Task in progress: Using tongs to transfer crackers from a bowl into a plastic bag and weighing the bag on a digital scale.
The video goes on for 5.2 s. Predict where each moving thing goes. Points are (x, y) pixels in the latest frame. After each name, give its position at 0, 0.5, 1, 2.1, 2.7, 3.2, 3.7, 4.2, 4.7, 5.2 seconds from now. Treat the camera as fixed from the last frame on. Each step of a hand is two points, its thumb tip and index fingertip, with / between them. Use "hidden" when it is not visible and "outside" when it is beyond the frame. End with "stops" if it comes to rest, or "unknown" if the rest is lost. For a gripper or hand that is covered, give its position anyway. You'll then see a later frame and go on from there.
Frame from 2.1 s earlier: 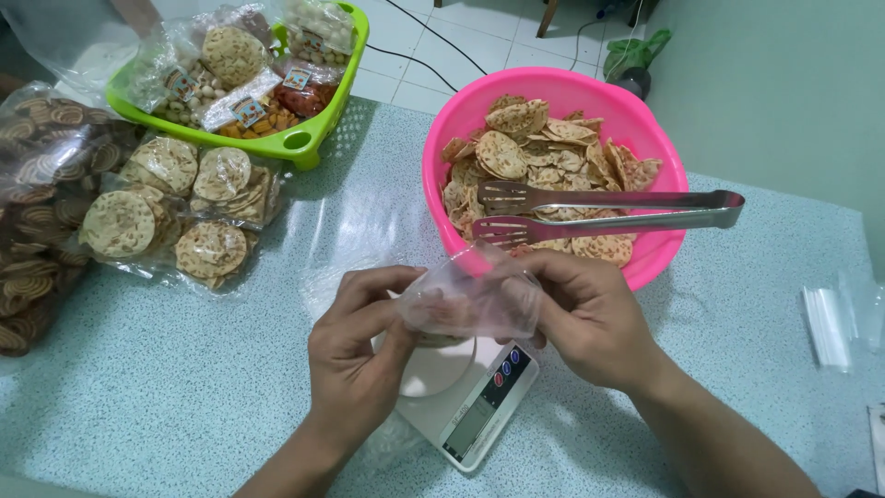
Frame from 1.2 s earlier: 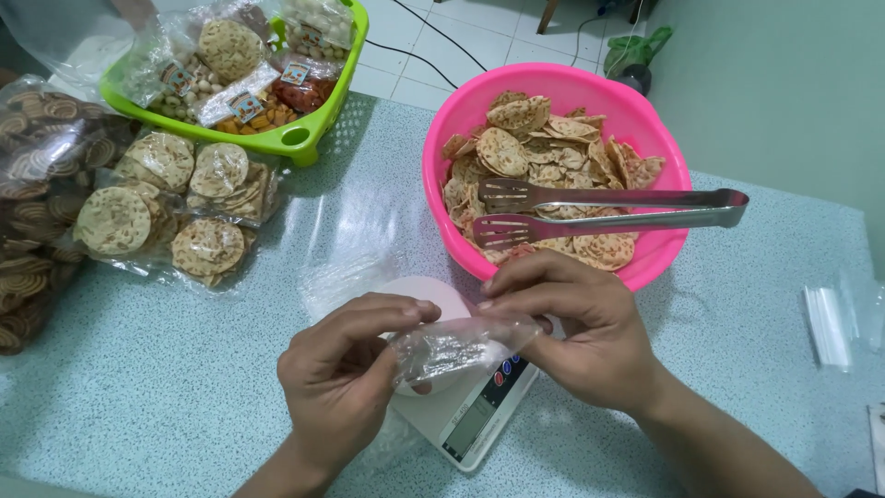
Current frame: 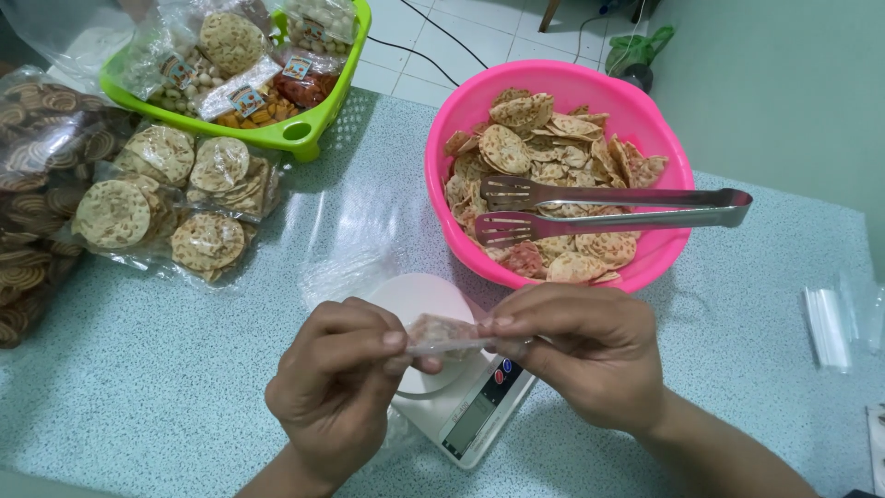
clear plastic bag filled with crackers: (448, 340) (463, 345) (431, 325) (459, 286) (440, 287) (446, 304) (473, 307) (479, 346) (361, 289) (170, 303)
left hand: (400, 354)/(395, 345) (455, 348)/(466, 336) (410, 330)/(416, 311) (397, 339)/(400, 291) (433, 318)/(439, 283) (418, 318)/(350, 232) (458, 344)/(452, 287) (484, 404)/(465, 312) (361, 325)/(326, 308) (148, 341)/(121, 315)
right hand: (497, 348)/(496, 328) (530, 335)/(517, 307) (484, 329)/(473, 279) (525, 301)/(513, 297) (489, 317)/(496, 310) (491, 310)/(498, 296) (481, 320)/(481, 265) (483, 335)/(483, 318) (560, 275)/(523, 246) (540, 266)/(511, 241)

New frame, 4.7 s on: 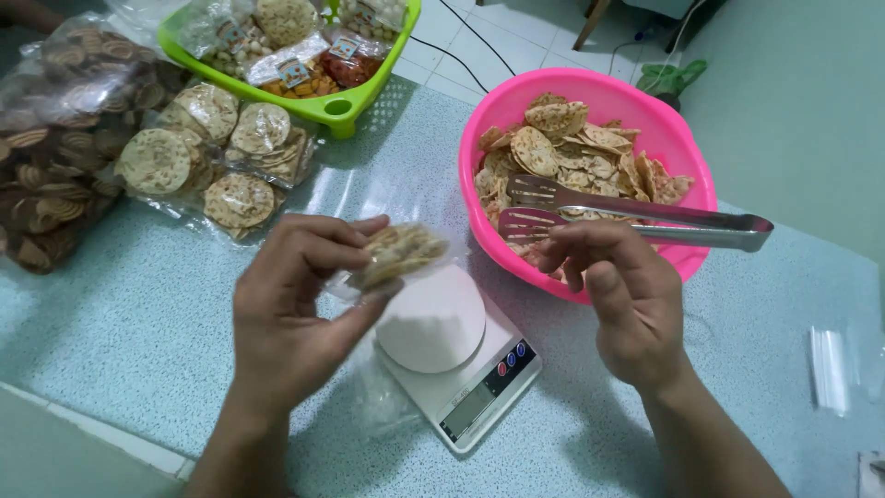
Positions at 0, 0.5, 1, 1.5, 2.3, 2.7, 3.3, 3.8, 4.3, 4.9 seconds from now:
clear plastic bag filled with crackers: (396, 259) (206, 252) (232, 189) (242, 191) (239, 194) (242, 195) (245, 195) (246, 194) (237, 186) (237, 186)
left hand: (393, 292)/(363, 269) (183, 281)/(165, 251) (186, 190)/(209, 176) (256, 252)/(224, 156) (258, 207)/(242, 168) (281, 213)/(224, 160) (274, 212)/(243, 163) (269, 209)/(238, 153) (365, 259)/(364, 253) (391, 270)/(384, 258)
right hand: (593, 269)/(558, 240) (572, 260)/(545, 234) (552, 269)/(544, 230) (542, 278)/(541, 231) (537, 280)/(534, 238) (534, 280)/(536, 242) (533, 279)/(533, 244) (534, 280)/(533, 246) (540, 279)/(538, 242) (537, 282)/(539, 257)

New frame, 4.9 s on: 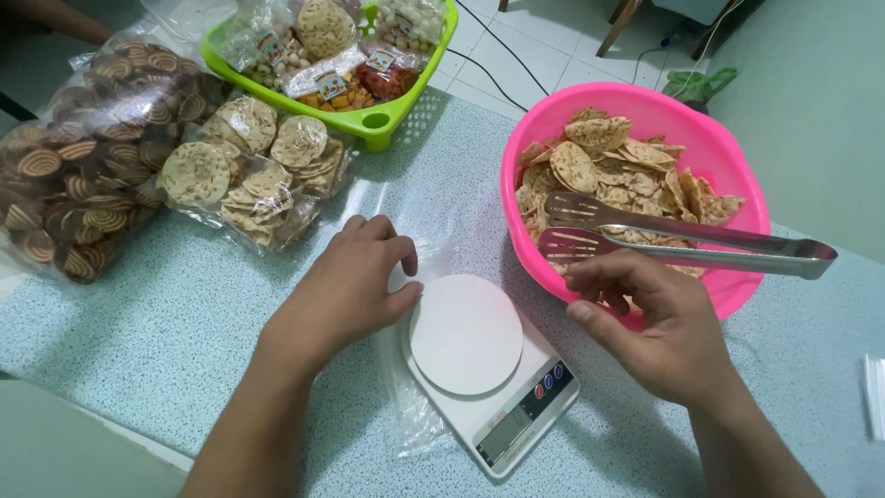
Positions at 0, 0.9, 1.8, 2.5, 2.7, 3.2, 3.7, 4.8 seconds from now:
clear plastic bag: hidden (404, 293) (478, 282) (554, 200) (535, 246) (519, 277) (503, 281) (519, 280)
left hand: (418, 290)/(411, 277) (409, 277)/(407, 280) (541, 329)/(518, 347) (535, 338)/(519, 313) (527, 338)/(529, 333) (519, 344)/(492, 347) (522, 351)/(494, 359) (508, 319)/(471, 325)
right hand: (573, 307)/(574, 282) (599, 299)/(590, 272) (540, 339)/(550, 323) (542, 327)/(545, 313) (554, 340)/(552, 323) (541, 321)/(581, 341) (533, 355)/(559, 335) (544, 325)/(568, 329)

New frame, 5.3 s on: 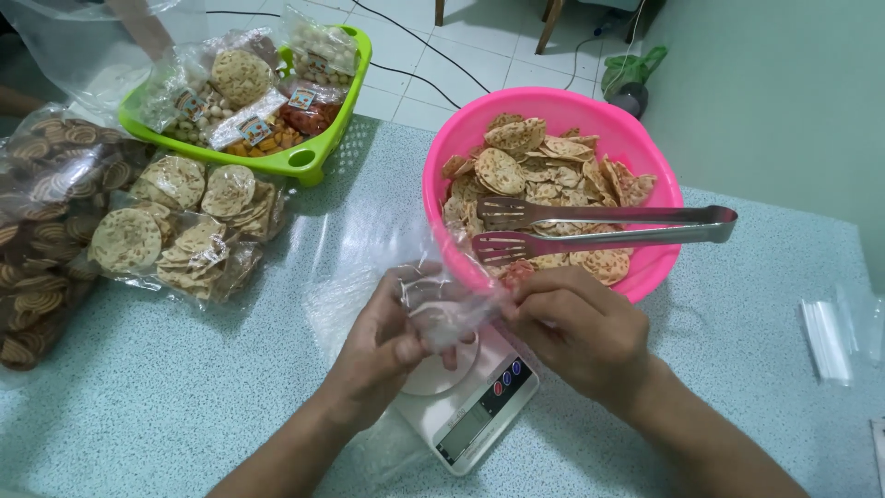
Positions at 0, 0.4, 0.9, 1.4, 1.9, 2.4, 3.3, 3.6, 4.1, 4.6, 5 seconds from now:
clear plastic bag: (449, 293) (400, 266) (358, 257) (364, 265) (390, 260) (393, 253) (399, 266) (397, 290) (403, 287) (414, 256) (376, 242)
metal tongs: (606, 227) (606, 227) (574, 238) (594, 220) (596, 233) (587, 229) (656, 220) (597, 255) (583, 271) (603, 235) (657, 212)
round speckled cracker: (499, 170) (499, 170) (499, 170) (499, 170) (499, 170) (494, 171) (434, 247) (395, 302) (409, 304) (405, 264) (365, 254)
left hand: (426, 341)/(430, 277) (397, 271)/(400, 274) (376, 265)/(320, 219) (310, 253)/(324, 266) (362, 255)/(342, 218) (382, 266)/(339, 234) (388, 274)/(364, 247) (419, 302)/(376, 255) (443, 300)/(392, 248) (378, 269)/(384, 243) (358, 251)/(351, 235)
right hand: (495, 321)/(520, 317) (557, 247)/(576, 214) (600, 280)/(625, 219) (546, 240)/(572, 188) (546, 251)/(583, 189) (551, 231)/(574, 202) (680, 214)/(668, 187) (589, 262)/(586, 224) (568, 279)/(571, 245) (621, 230)/(611, 212) (679, 217)/(692, 180)

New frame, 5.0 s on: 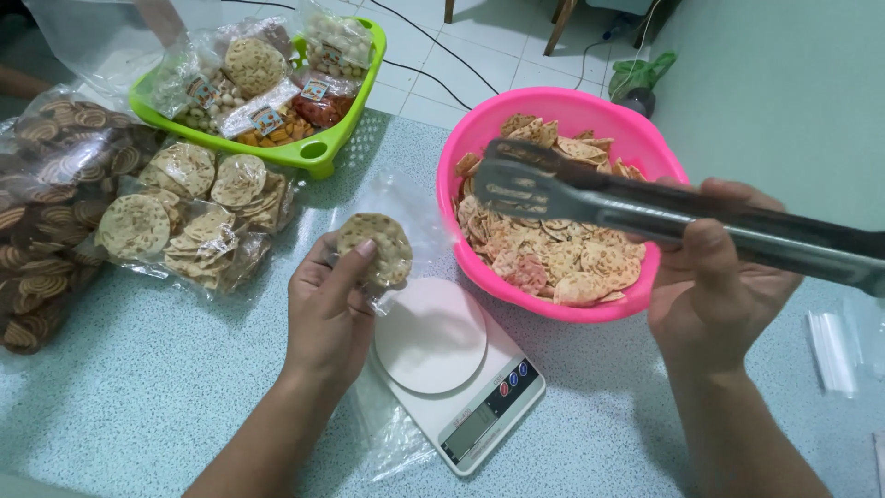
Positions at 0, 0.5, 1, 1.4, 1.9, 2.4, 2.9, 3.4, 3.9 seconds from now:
clear plastic bag: (387, 238) (377, 249) (377, 251) (377, 251) (377, 251) (375, 252) (378, 251) (402, 260) (439, 297)
metal tongs: (678, 219) (660, 181) (699, 176) (698, 177) (676, 243) (667, 241) (659, 235) (719, 199) (693, 205)
round speckled cracker: (373, 250) (364, 266) (362, 268) (361, 270) (360, 270) (362, 271) (363, 270) (390, 277) (423, 310)
small speckled cracker: hidden hidden hidden hidden hidden hidden (559, 211) (558, 189) (490, 253)
left hand: (369, 247)/(362, 231) (375, 250)/(369, 242) (370, 251)/(357, 243) (369, 252)/(358, 244) (369, 251)/(356, 246) (367, 252)/(355, 245) (368, 253)/(358, 246) (395, 272)/(373, 253) (417, 287)/(422, 282)
right hand: (700, 225)/(713, 188) (623, 187)/(663, 148) (694, 165)/(710, 135) (687, 169)/(696, 147) (611, 255)/(649, 205) (613, 232)/(642, 204) (601, 239)/(639, 211) (715, 180)/(754, 180) (747, 183)/(712, 175)

